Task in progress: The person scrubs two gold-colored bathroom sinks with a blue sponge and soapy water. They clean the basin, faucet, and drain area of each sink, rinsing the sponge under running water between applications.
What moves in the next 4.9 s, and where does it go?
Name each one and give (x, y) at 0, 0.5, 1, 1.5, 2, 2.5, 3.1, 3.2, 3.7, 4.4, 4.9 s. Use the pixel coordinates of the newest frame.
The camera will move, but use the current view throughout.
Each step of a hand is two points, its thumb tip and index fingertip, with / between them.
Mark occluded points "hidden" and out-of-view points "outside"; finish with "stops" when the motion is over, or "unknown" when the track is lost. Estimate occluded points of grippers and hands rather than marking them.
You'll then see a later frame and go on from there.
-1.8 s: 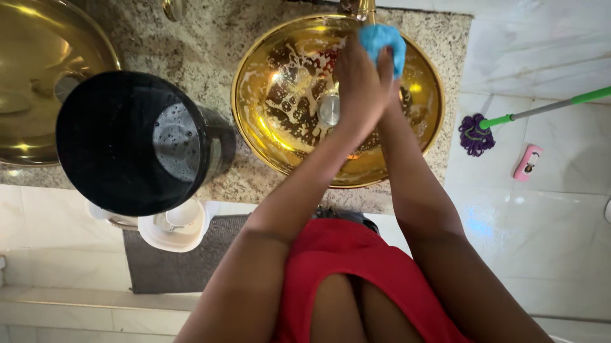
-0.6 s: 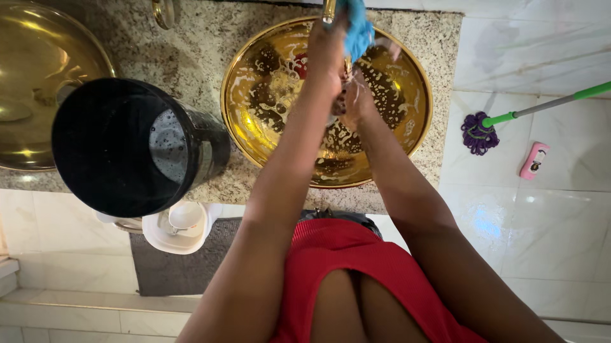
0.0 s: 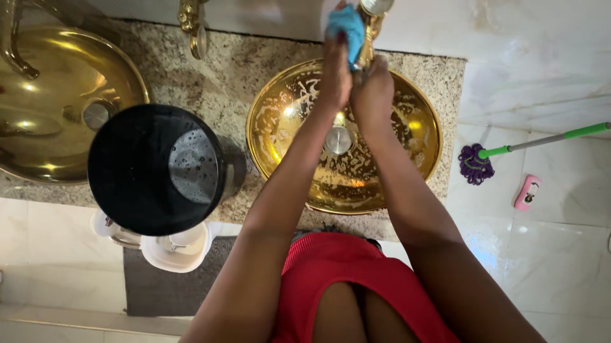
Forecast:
blue sponge cloth: (347, 30) (369, 55) (366, 47) (353, 47) (398, 36) (386, 11) (368, 14) (359, 26) (468, 73) (426, 18) outside
left hand: (342, 32)/(349, 28) (376, 22)/(375, 26) (367, 34)/(358, 25) (364, 25)/(366, 24) outside/(391, 0) (376, 13)/outside (371, 49)/(368, 31) (368, 59)/(364, 51) (392, 64)/(387, 55) (398, 21)/(366, 1) (407, 20)/outside
right hand: (367, 69)/(368, 60) (379, 80)/(402, 55) (370, 70)/(386, 56) (376, 77)/(387, 63) (378, 78)/(397, 51) (386, 73)/(395, 64) (385, 69)/(384, 70) (393, 66)/(389, 62) (516, 71)/(512, 58) outside outside

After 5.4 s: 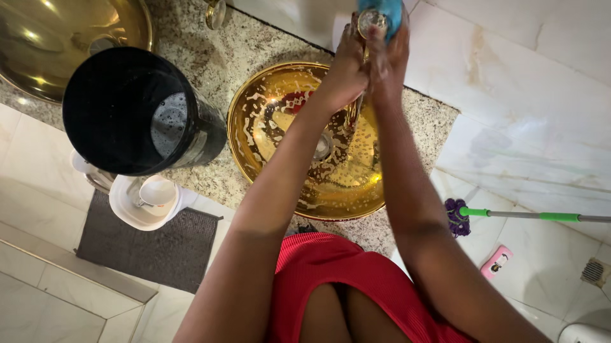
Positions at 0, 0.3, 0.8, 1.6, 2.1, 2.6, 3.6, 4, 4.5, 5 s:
blue sponge cloth: (384, 13) (361, 23) (386, 25) (370, 35) (391, 41) (385, 58) (377, 88) (383, 123) (390, 164) (249, 146)
left hand: (378, 65)/(370, 24) (378, 70)/(367, 37) (372, 72)/(370, 32) (373, 84)/(373, 57) (372, 79)/(359, 24) (369, 73)/(345, 38) (365, 68)/(347, 35) (345, 110)/(353, 100) (324, 145)/(327, 135) (274, 163)/(275, 154)
right hand: (374, 47)/(388, 17) (383, 9)/outside (382, 53)/(395, 29) (361, 46)/(362, 19) (389, 66)/(403, 46) (366, 80)/(366, 74) (380, 76)/(376, 70) (354, 133)/(349, 127) (392, 182)/(389, 169) (277, 176)/(270, 160)

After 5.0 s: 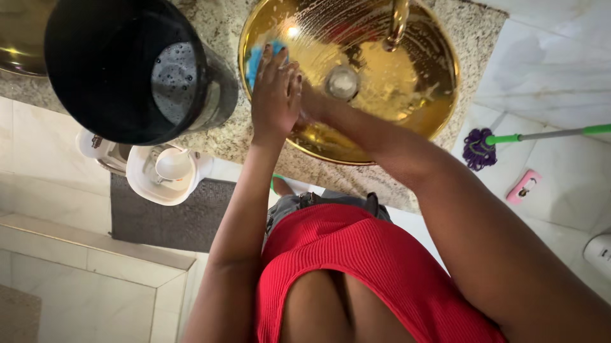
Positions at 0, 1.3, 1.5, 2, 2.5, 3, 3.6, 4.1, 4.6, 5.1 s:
blue sponge cloth: (262, 61) (349, 68) (347, 75) hidden hidden hidden (325, 36) (311, 56) (306, 61) (316, 63)
left hand: (297, 74)/(297, 63) (289, 82)/(287, 78) (287, 83)/(284, 79) (289, 87)/(287, 83) (291, 87)/(288, 83) (294, 82)/(290, 80) (297, 69)/(294, 72) (298, 74)/(294, 68) (299, 68)/(294, 69) (305, 72)/(299, 74)
right hand: (300, 96)/(289, 78) (340, 80)/(349, 62) (341, 96)/(351, 87) (333, 88)/(350, 73) (331, 79)/(338, 63) (330, 62)/(341, 38) (316, 51)/(322, 35) (312, 59)/(318, 41) (328, 83)/(322, 68) (323, 86)/(326, 58)

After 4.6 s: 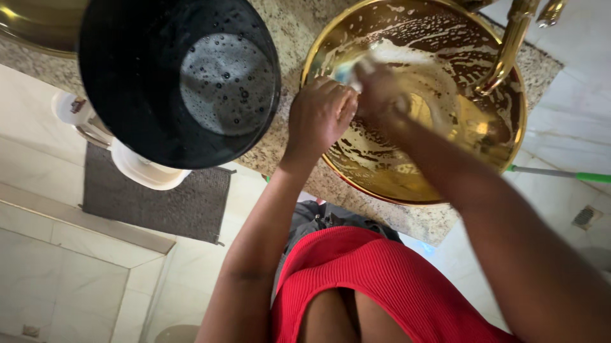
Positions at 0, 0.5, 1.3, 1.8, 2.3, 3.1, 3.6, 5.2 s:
blue sponge cloth: (346, 73) (359, 79) (364, 104) (382, 129) (433, 39) (323, 67) hidden (532, 43)
left hand: (357, 97)/(350, 96) (361, 102)/(353, 102) (358, 99)/(349, 100) (358, 99)/(350, 97) (354, 102)/(347, 104) (361, 115)/(349, 90) (352, 121)/(332, 88) (522, 69)/(523, 30)
right hand: (367, 102)/(362, 83) (363, 105)/(370, 74) (383, 113)/(378, 86) (383, 134)/(393, 117) (429, 28)/(443, 8) (349, 100)/(356, 76) (343, 51)/(348, 25) (496, 143)/(505, 129)

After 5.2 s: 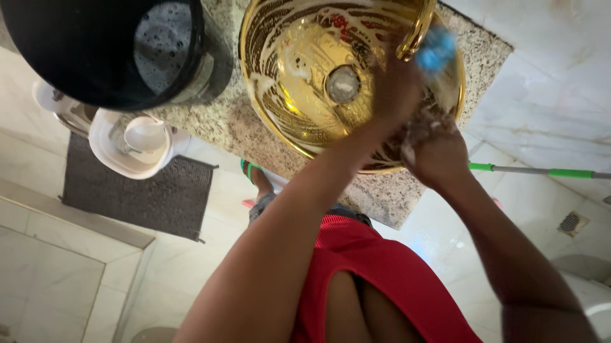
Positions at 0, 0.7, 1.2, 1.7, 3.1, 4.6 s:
blue sponge cloth: (435, 50) (342, 117) (309, 94) (284, 84) (281, 70) (349, 17)
black bucket: (116, 34) (116, 34) (116, 34) (116, 34) (273, 34) (328, 43)
left hand: (430, 74)/(427, 39) (335, 115)/(323, 117) (294, 103)/(273, 85) (293, 91)/(314, 87) (284, 49)/(281, 46) (357, 9)/(339, 5)
right hand: (406, 138)/(417, 127) (408, 104)/(422, 87) (321, 129)/(311, 105) (289, 81)/(296, 49) (317, 13)/(318, 13) (365, 1)/outside

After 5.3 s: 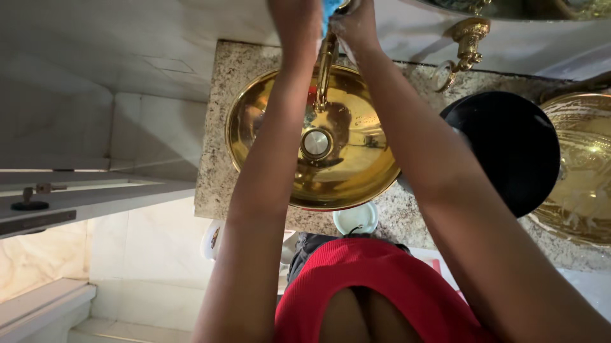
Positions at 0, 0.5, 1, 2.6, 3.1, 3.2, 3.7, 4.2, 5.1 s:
blue sponge cloth: (330, 13) outside hidden hidden hidden hidden (322, 6) (316, 12) (328, 7)
right hand: (328, 24)/outside outside outside outside outside outside outside/(331, 0) (325, 16)/outside (353, 2)/outside

